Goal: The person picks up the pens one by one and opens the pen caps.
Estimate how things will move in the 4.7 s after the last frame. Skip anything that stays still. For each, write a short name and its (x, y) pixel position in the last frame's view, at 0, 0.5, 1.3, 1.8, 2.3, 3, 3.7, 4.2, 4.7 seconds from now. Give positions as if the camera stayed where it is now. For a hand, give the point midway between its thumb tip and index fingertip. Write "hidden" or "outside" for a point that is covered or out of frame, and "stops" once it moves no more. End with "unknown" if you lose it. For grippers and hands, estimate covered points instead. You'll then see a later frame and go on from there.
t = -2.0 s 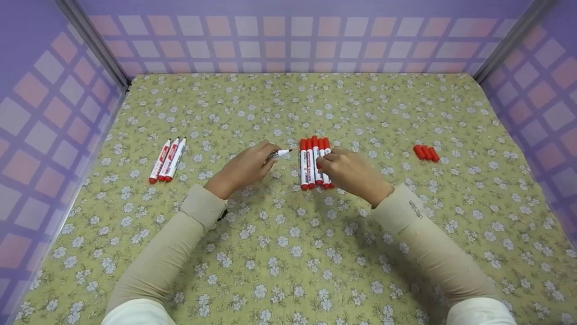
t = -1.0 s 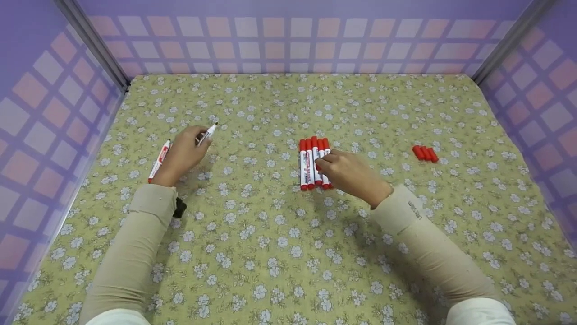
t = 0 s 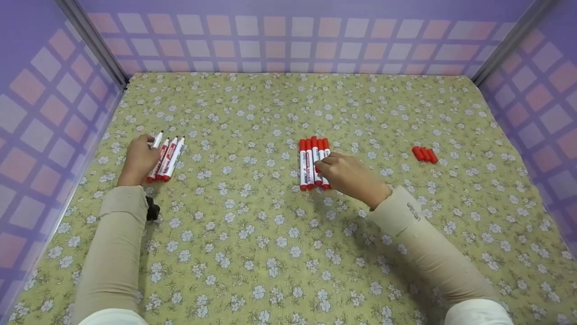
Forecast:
white marker pen with red end: (154, 147) (152, 156) (154, 157) (152, 161) stops
red pen cap: (318, 167) (318, 167) (319, 168) (323, 168) (335, 163) (361, 150) (395, 141) (413, 139) (427, 141)
left hand: (153, 140) (150, 146) (152, 148) (152, 146) (174, 139) (238, 148) (274, 159) (288, 159) (294, 157)
right hand: (315, 169) (315, 170) (318, 171) (320, 170) (330, 162) (357, 149) (388, 139) (406, 137) (421, 138)

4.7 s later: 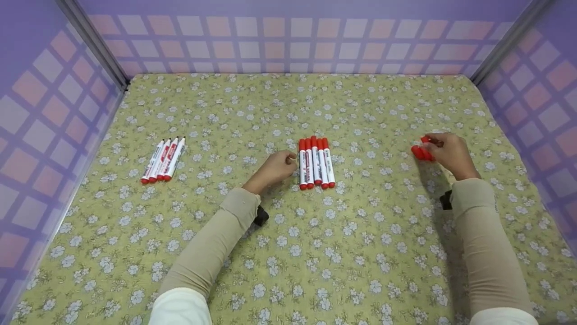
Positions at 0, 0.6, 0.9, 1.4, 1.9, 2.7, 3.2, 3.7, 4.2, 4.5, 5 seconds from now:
red pen cap: (426, 140) (435, 148) (437, 151) (438, 155) stops
white marker pen with red end: (302, 166) (302, 166) (302, 166) (302, 166) (302, 166) (300, 166) (299, 166) (297, 163) (292, 157) (294, 153) (301, 153)
red pen cap: (302, 144) (302, 144) (302, 144) (302, 144) (302, 144) (302, 144) (302, 145) (301, 145) (303, 142) (310, 142) (321, 145)
left hand: (294, 157) (298, 156) (297, 157) (301, 156) (302, 156) (301, 155) (305, 154) (299, 156) (295, 151) (298, 147) (307, 146)
right hand: (420, 137) (430, 143) (433, 148) (433, 151) (433, 151) (436, 149) (436, 145) (426, 138) (399, 134) (377, 138) (347, 145)

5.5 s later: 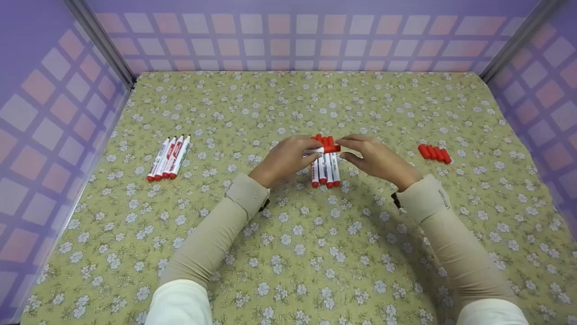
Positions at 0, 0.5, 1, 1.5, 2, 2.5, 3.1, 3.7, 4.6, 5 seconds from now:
white marker pen with red end: (309, 152) (310, 154) (309, 156) (310, 159) (311, 159) (310, 159) (304, 157) (289, 153) (250, 143) (232, 139)
red pen cap: (333, 149) (332, 151) (330, 154) (330, 157) (330, 157) stops
left hand: (319, 150) (322, 151) (321, 153) (322, 155) (322, 157) (321, 159) (311, 157) (297, 151) (259, 140) (239, 134)
right hand: (334, 147) (325, 152) (325, 156) (324, 158) (328, 159) (325, 159) (329, 159) (328, 161) stops

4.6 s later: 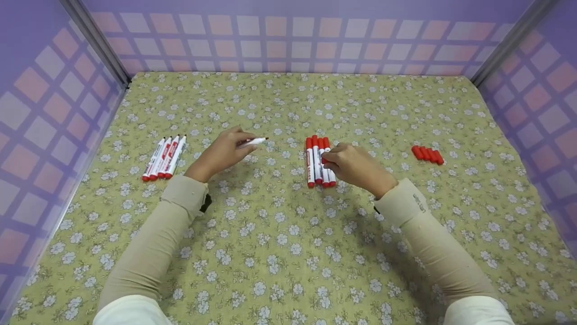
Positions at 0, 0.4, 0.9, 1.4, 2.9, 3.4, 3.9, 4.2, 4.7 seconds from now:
white marker pen with red end: (247, 144) (228, 139) (204, 138) (184, 138) (150, 151) (149, 155) (149, 155) (148, 160) (148, 160)
red pen cap: (325, 161) (325, 162) (324, 163) (323, 163) (323, 166) (323, 166) (326, 165) (331, 161) (348, 146)
left hand: (256, 141) (235, 134) (208, 131) (188, 130) (150, 142) (146, 146) (146, 146) (148, 140) (175, 133)
right hand: (322, 164) (321, 163) (317, 162) (318, 164) (319, 166) (320, 166) (321, 165) (325, 161) (342, 145)

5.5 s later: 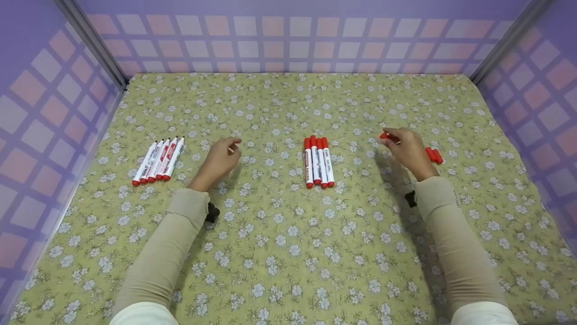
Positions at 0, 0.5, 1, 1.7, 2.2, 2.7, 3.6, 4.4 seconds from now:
red pen cap: (384, 136) (407, 135) (426, 137) (439, 147) (441, 150) stops
left hand: (238, 142) (271, 150) (291, 154) (298, 152) (302, 153) (304, 153) (305, 157) (299, 158)
right hand: (378, 131) (401, 129) (423, 131) (438, 143) (438, 147) unknown

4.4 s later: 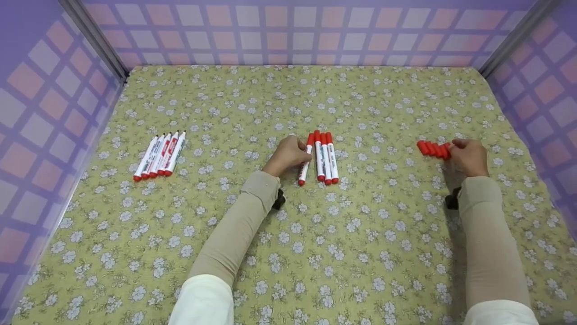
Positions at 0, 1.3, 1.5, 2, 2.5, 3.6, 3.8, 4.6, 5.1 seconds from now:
red pen cap: (310, 139) (323, 142) (325, 143) (329, 147) (329, 152) (327, 155) stops
left hand: (303, 153) (310, 143) (312, 145) (316, 147) (318, 150) (320, 154) stops
right hand: (447, 139) (408, 121) (393, 124) (352, 138) (331, 148) (319, 157) stops

